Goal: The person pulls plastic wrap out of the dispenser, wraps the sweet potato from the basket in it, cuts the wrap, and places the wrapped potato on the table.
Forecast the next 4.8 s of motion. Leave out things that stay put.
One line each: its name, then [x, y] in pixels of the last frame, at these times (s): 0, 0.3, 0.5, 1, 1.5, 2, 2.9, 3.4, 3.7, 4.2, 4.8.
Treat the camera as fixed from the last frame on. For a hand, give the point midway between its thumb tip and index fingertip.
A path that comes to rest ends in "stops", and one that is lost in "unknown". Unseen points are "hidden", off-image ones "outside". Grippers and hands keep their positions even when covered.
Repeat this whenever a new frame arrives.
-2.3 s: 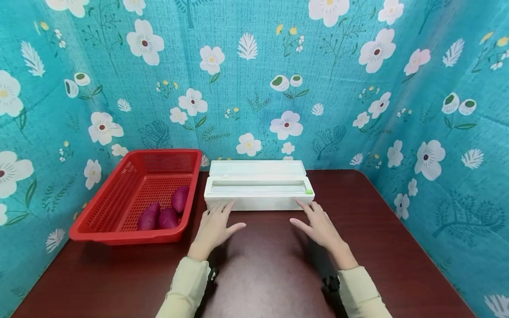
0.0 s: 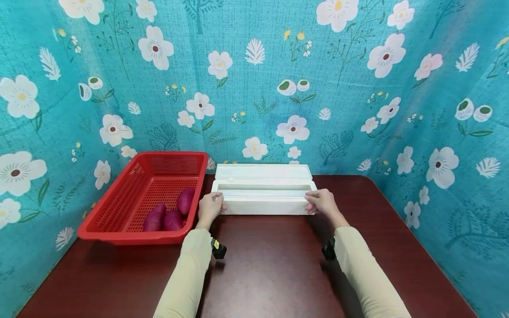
left hand: [226, 195] [228, 194] [229, 195] [229, 195] [228, 195] [227, 190] [228, 189] [226, 187] [226, 186] [225, 182] [224, 173]
right hand: [310, 197] [311, 197] [311, 198] [312, 199] [312, 198] [313, 192] [312, 188] [313, 187] [313, 187] [314, 183] [318, 175]

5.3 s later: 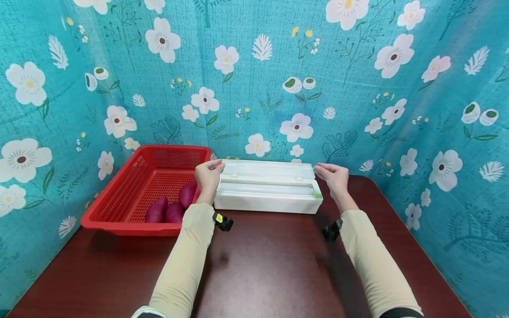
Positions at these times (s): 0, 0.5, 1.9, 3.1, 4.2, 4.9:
clear plastic wrap sheet: [269, 174] [270, 170] [273, 156] [274, 173] [270, 218] [267, 230]
left hand: [227, 161] [226, 152] [226, 125] [220, 151] [211, 228] [213, 253]
right hand: [325, 166] [326, 158] [335, 132] [352, 157] [354, 229] [343, 252]

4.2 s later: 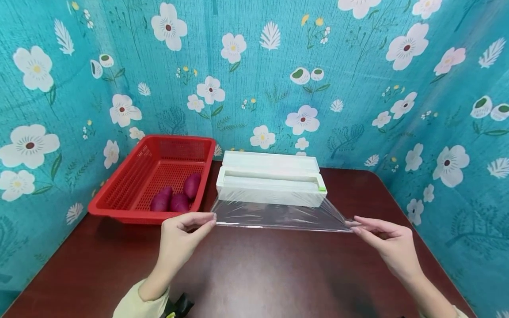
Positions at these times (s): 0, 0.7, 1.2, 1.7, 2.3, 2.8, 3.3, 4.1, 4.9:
clear plastic wrap sheet: [277, 210] [273, 223] [273, 231] [272, 234] [271, 237] stops
left hand: [218, 219] [219, 244] [226, 252] [229, 254] [230, 259] [230, 264] [227, 265] [218, 256] [184, 204]
right hand: [361, 224] [348, 246] [340, 253] [329, 256] [324, 269] [321, 269] stops

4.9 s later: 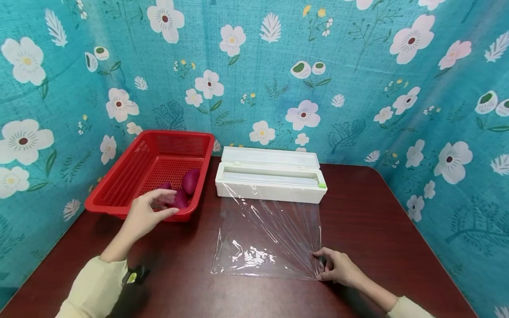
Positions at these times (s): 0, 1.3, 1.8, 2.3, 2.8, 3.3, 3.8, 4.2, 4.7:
purple sweet potato: [162, 192] [162, 192] [162, 192] [162, 192] [160, 195] [160, 196] [155, 187] [158, 175] [177, 165]
left hand: [182, 201] [165, 189] [162, 188] [162, 190] [163, 194] [163, 193] [154, 180] [157, 170] [177, 160]

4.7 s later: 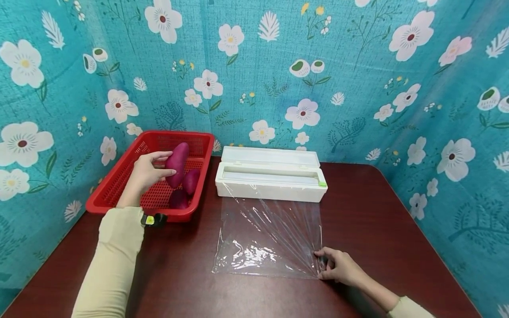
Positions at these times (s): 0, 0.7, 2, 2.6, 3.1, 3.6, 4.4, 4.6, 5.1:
purple sweet potato: [177, 165] [224, 181] [268, 241] stops
left hand: [176, 161] [226, 178] [272, 239] [272, 236] [265, 226] [223, 260] [218, 273] [219, 274] [220, 267]

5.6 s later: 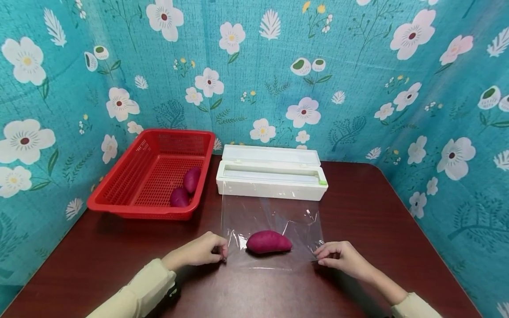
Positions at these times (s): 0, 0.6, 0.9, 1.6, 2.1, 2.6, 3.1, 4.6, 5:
purple sweet potato: [268, 242] [268, 244] [267, 242] [267, 234] [268, 228] [269, 223] [269, 220] [275, 207] [275, 203]
clear plastic wrap sheet: [271, 228] [271, 225] [271, 223] [270, 220] [270, 218] [270, 216] [271, 213] [274, 206] [274, 201]
left hand: [226, 258] [231, 258] [229, 250] [233, 235] [238, 229] [244, 232] [242, 224] [248, 203] [250, 196]
right hand: [323, 263] [324, 258] [323, 254] [320, 242] [314, 236] [309, 239] [309, 234] [312, 211] [312, 202]

